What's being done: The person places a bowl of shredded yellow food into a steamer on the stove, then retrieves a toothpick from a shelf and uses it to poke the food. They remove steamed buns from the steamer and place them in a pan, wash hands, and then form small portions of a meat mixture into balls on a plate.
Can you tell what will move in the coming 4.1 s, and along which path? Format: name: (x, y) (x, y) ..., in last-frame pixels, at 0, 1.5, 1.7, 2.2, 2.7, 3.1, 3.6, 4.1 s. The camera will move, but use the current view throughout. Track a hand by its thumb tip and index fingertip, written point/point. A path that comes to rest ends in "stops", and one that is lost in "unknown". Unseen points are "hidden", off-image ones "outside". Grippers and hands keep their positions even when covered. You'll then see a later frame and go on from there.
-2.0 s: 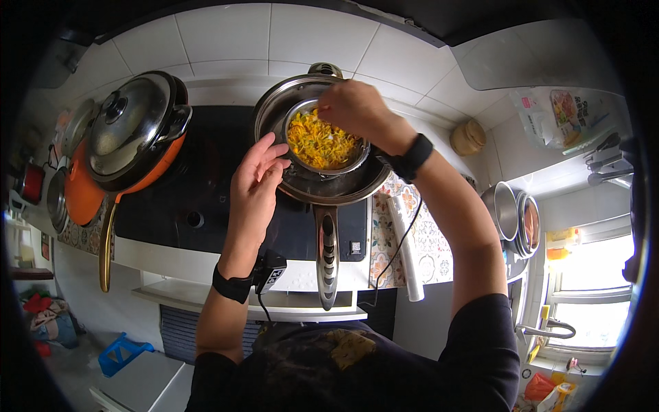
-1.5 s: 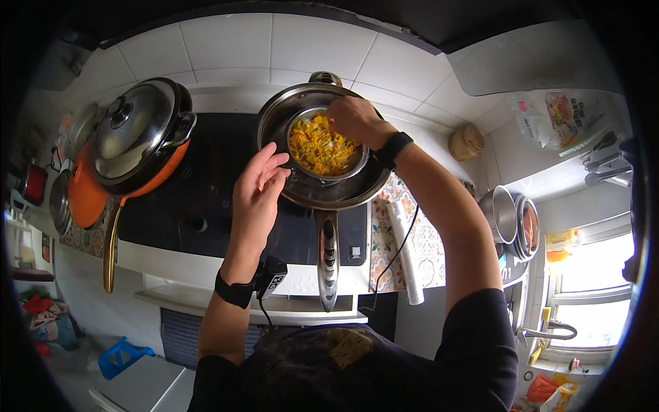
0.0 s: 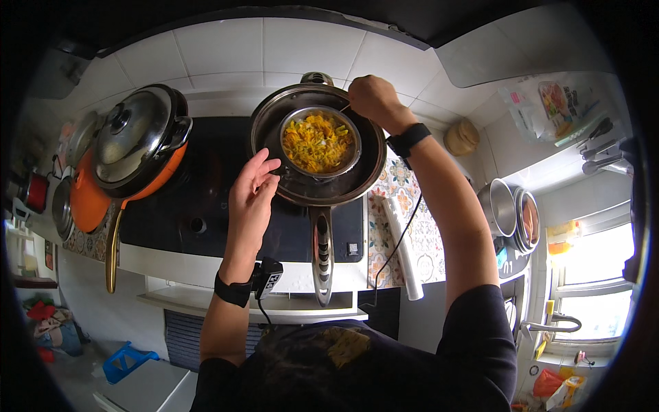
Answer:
thin wooden toothpick: (345, 108) hidden hidden hidden (434, 173) hidden hidden hidden
roll of plastic wrap: (404, 248) (404, 248) (404, 248) (404, 248) (404, 248) (404, 248) (379, 238) (400, 215)
left hand: (272, 174)/(269, 149) (268, 182)/(263, 162) (266, 186)/(258, 170) (270, 200)/(267, 174) (316, 271)/(314, 248) (411, 271)/(411, 250) (384, 245)/(383, 224) (408, 231)/(405, 211)
right hand: (352, 100)/(353, 99) (313, 111)/(313, 109) (311, 127)/(314, 128) (359, 133)/(358, 132) (452, 178)/(451, 174) (465, 249)/(463, 245) (428, 232)/(426, 229) (431, 293)/(428, 289)

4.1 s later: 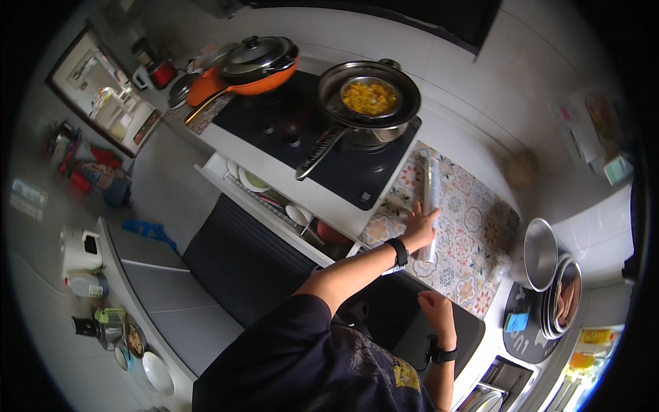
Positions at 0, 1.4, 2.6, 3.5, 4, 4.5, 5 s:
steel steamer tier with two side handles: (259, 68) (259, 68) (265, 72) (198, 82) (280, 117) (365, 89) (366, 90)
domed steel and glass lid with black knob: (255, 55) (255, 55) (264, 61) (195, 72) (290, 82) (374, 69) (372, 73)
left hand: (432, 230)/(437, 209) (177, 70)/(184, 61) (238, 58)/(239, 55) (154, 73)/(164, 65) (215, 69)/(227, 61) (289, 55)/(297, 49) (298, 69)/(301, 63)
right hand: (420, 299)/(421, 294) (236, 78)/(249, 66) (306, 75)/(307, 75) (266, 71)/(263, 78) (427, 135)/(416, 136) (476, 118)/(470, 118) (451, 100)/(446, 103)

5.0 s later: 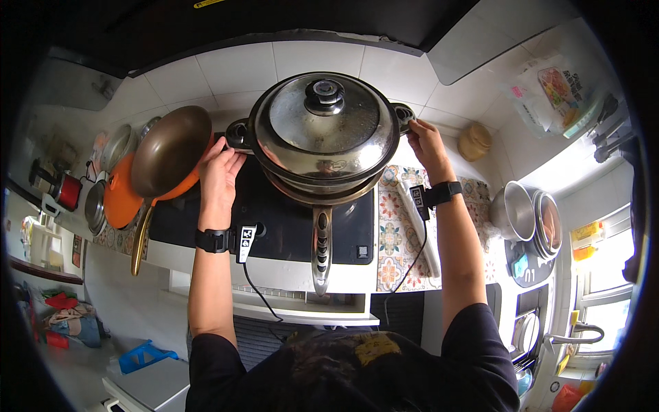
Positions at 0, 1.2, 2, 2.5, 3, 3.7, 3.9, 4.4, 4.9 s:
roll of plastic wrap: (420, 227) (420, 227) (420, 227) (420, 227) (420, 227) (421, 228) (415, 226) (436, 216) (459, 203)
domed steel and glass lid with black knob: (324, 123) (325, 129) (322, 128) (423, 161) (484, 255) (476, 266) (480, 274) (482, 262) (478, 257)
left hand: (229, 148)/(226, 136) (232, 153)/(226, 143) (276, 250)/(274, 231) (290, 277)/(307, 266) (438, 285)/(438, 265) (421, 267)/(418, 243) (426, 259)/(422, 238) (440, 246)/(438, 229) (448, 230)/(451, 214)
right hand: (411, 119)/(406, 123) (406, 126)/(401, 127) (314, 110)/(317, 81) (460, 147)/(466, 111) (497, 248)/(504, 230) (480, 267)/(494, 250) (482, 278)/(496, 262) (477, 265)/(493, 248) (477, 256)/(492, 242)

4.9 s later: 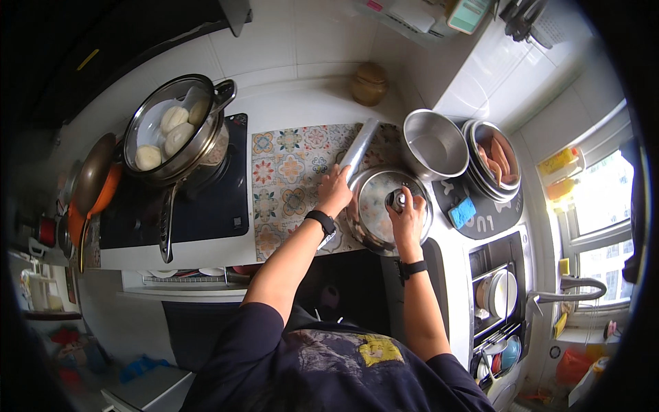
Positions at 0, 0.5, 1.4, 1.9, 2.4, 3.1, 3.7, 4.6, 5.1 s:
roll of plastic wrap: (355, 152) (358, 154) (339, 161) stops
white parchment steamer liner: (155, 127) (155, 127) (155, 127) (155, 127) (160, 131) (181, 138) stops
white steamed bun: (148, 157) (148, 157) (148, 157) (148, 157) (148, 157) (150, 160) (161, 163) (172, 169) (173, 170)
white steamed bun: (179, 138) (179, 138) (179, 138) (179, 138) (179, 138) (162, 134) (169, 135) (177, 138) (178, 139)
white steamed bun: (174, 119) (174, 119) (174, 119) (174, 119) (174, 119) (168, 108) (173, 108) (182, 109) (183, 110)
left hand: (349, 185)/(350, 167) (355, 193)/(349, 168) (116, 258)/(115, 240) (113, 199)/(117, 187) (138, 174)/(148, 173) (132, 156)/(140, 153) (130, 152)/(135, 154) (153, 158)/(165, 140) (153, 143)/(154, 147)
right hand: (390, 209)/(405, 188) (395, 217)/(406, 188) (207, 120)/(200, 122) (196, 117)/(198, 119) (201, 142)/(198, 154) (210, 102)/(210, 106) (213, 149)/(215, 148) (200, 121)/(197, 124) (194, 126)/(191, 131)

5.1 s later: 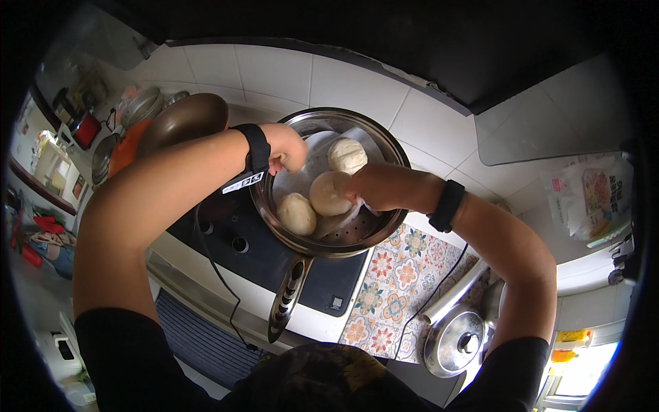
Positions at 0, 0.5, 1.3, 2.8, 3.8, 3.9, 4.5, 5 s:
white parchment steamer liner: (319, 183) (320, 180) (327, 179) (320, 189) (318, 195) (318, 197) (330, 202) (334, 194)
white steamed bun: (297, 214) (296, 211) (304, 217) (299, 223) (317, 220) (318, 221) (322, 216) hidden
white steamed bun: (332, 194) (330, 189) (330, 190) (321, 201) (323, 202) (323, 203) hidden hidden
left hand: (290, 169)/(283, 168) (295, 165)/(293, 166) (282, 216)/(301, 186) (330, 146)/(325, 146) (317, 159)/(318, 159) (320, 162)/(318, 161) (333, 187)/(329, 177) (321, 177)/(322, 174)
right hand: (364, 199)/(356, 200) (362, 198)/(358, 195) (351, 196)/(353, 198) (355, 186)/(345, 165) (351, 193)/(332, 180) (351, 191)/(334, 178) (349, 180)/(349, 160) (388, 183)/(378, 160)

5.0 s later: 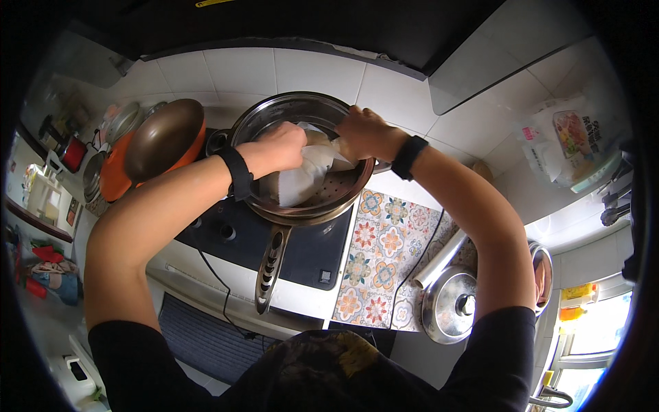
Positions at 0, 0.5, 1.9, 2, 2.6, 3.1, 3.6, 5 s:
white parchment steamer liner: (306, 170) (296, 169) (280, 164) (281, 165) (279, 170) (302, 164) (289, 166) (271, 147)
white steamed bun: hidden hidden (313, 152) (312, 153) (309, 167) (306, 179) (308, 157) (283, 137)
left hand: (291, 154)/(292, 152) (286, 156)/(288, 151) (290, 138)/(302, 132) (291, 138)/(301, 134) (291, 148)/(290, 137) (291, 155)/(292, 150) (299, 137)/(301, 133) (299, 106)/(301, 109)
right hand: (356, 152)/(344, 134) (354, 160)/(344, 148) (312, 171)/(309, 142) (309, 173)/(308, 147) (310, 185)/(293, 135) (314, 194)/(296, 159) (317, 179)/(308, 145) (275, 170)/(288, 117)

